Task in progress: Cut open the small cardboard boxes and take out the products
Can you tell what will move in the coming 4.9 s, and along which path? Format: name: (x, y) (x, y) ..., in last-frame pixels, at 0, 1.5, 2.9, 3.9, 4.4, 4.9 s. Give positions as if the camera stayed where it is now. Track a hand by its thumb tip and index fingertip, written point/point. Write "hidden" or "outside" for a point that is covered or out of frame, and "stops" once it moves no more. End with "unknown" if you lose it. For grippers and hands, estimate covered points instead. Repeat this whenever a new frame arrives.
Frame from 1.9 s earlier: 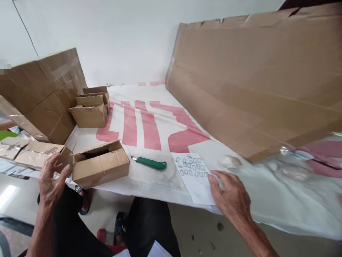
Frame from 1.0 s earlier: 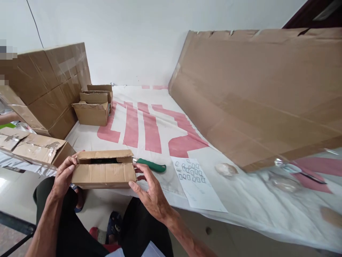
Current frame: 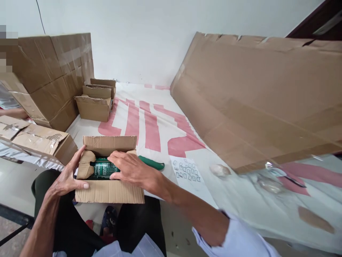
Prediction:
small brown cardboard box: (109, 170) (118, 163) (118, 175) outside stops
green can: (106, 169) (113, 160) (111, 159) (89, 204) (78, 183) (85, 191)
left hand: (88, 186)/(85, 146) (96, 188)/(89, 139) (96, 191)/(98, 151) (68, 214)/(66, 150) (35, 205)/(60, 169) (62, 217)/(77, 174)
right hand: (111, 177)/(108, 166) (116, 171)/(108, 151) (112, 172)/(110, 137) (91, 221)/(85, 163) (120, 241)/(100, 158) (104, 242)/(90, 149)

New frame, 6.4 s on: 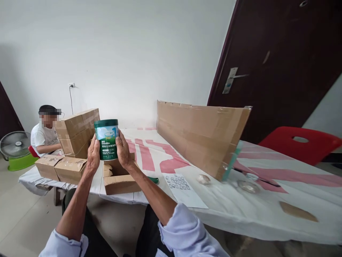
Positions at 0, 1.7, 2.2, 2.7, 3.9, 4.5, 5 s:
small brown cardboard box: (122, 178) (122, 176) (128, 183) (131, 182) (110, 161) (105, 151) (106, 145)
green can: (107, 140) (104, 154) (109, 146) (109, 139) (113, 134) (113, 134) hidden
left hand: (99, 139)/(101, 134) (110, 163)/(102, 157) (113, 153)/(107, 147) (113, 144)/(110, 143) (121, 172)/(115, 170) (116, 156)/(108, 157) unknown
right hand: (117, 134)/(114, 124) (140, 168)/(144, 171) (147, 170)/(147, 176) (150, 174)/(150, 177) (130, 178)/(128, 170) (133, 182)/(129, 177) (133, 182)/(130, 177)

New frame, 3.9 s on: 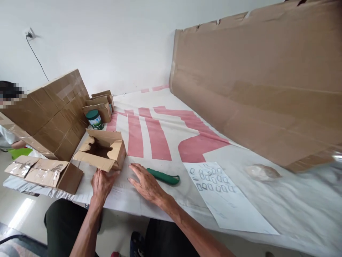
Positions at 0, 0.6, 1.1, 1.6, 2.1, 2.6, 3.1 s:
small brown cardboard box: (103, 151) (96, 135) (95, 128) (95, 119) stops
small taped cardboard box: (55, 176) (55, 176) (55, 176) (55, 176) (73, 166) (113, 174) (111, 177)
left hand: (117, 172)/(108, 169) (108, 144)/(99, 147) unknown
right hand: (131, 178)/(126, 166) (134, 181)/(129, 174) (135, 180)/(130, 174) (136, 180)/(131, 176) (134, 180)/(130, 177) (140, 179)/(133, 173) (126, 176)/(123, 165)

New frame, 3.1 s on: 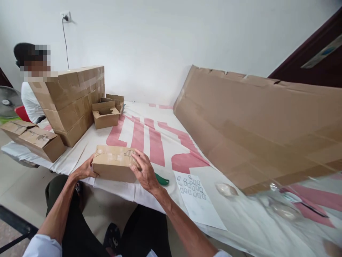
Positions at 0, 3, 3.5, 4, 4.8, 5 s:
small taped cardboard box: (115, 163) hidden hidden (120, 158) (113, 163) (113, 163)
green utility knife: (162, 181) (162, 181) (162, 181) (162, 181) (153, 174) (151, 172)
right hand: (132, 164)/(131, 155) (190, 186)/(189, 187) (185, 185)/(182, 186) (182, 186)/(180, 191) (166, 180)/(163, 183) (153, 175)/(150, 173)

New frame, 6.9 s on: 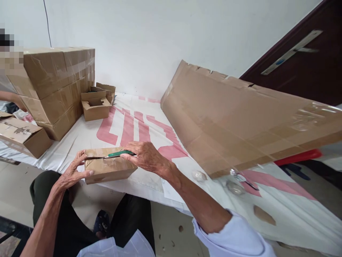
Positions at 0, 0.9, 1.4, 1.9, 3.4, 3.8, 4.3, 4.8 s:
small taped cardboard box: (109, 165) (114, 164) (118, 165) (123, 162) (122, 158) (121, 157) (119, 167) (122, 172)
green utility knife: (119, 153) (124, 152) (132, 155) (140, 155) hidden hidden (142, 169) (142, 169)
left hand: (93, 171)/(94, 158) (94, 170)/(95, 157) (99, 171)/(100, 157) (103, 169)/(103, 149) (91, 172)/(95, 147) (94, 175)/(94, 146) (84, 184)/(94, 150) (95, 184)/(96, 151)
right hand: (122, 153)/(123, 155) (126, 153)/(128, 154) (132, 154)/(135, 155) (139, 155)/(145, 157) (133, 154)/(128, 155) (129, 159)/(129, 163) (125, 177)/(126, 183) (116, 175)/(118, 170)

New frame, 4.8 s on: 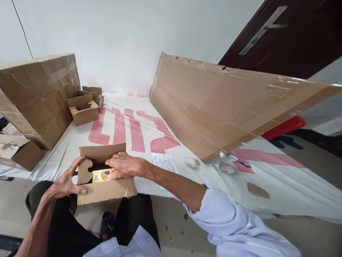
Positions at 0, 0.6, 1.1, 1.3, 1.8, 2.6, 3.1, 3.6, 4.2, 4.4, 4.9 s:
small taped cardboard box: (106, 174) (104, 170) (114, 173) (114, 173) (114, 173) (114, 173) (114, 173) (104, 144) (87, 127) (86, 127) (87, 115)
yellow snack box: (104, 176) (100, 163) (117, 140) (111, 138) (106, 126) (96, 127) (96, 106) (91, 121) hidden hidden hidden
left hand: (86, 190)/(87, 157) (87, 180)/(86, 151) (95, 161)/(86, 131) (95, 145)/(85, 121) (83, 116)/(76, 106) (89, 125)/(86, 127) (85, 112)/(81, 96) (86, 126)/(83, 119) (105, 155)/(101, 144) (103, 144)/(87, 137) (100, 124)/(92, 120)
right hand: (109, 177)/(111, 172) (107, 164)/(101, 160) (126, 129)/(119, 122) (125, 125)/(114, 120) (118, 121)/(114, 118) (100, 128)/(104, 127) (110, 123)/(110, 108) (119, 133)/(117, 136) (100, 120)/(99, 117) (107, 128)/(106, 121) (133, 168)/(133, 161)

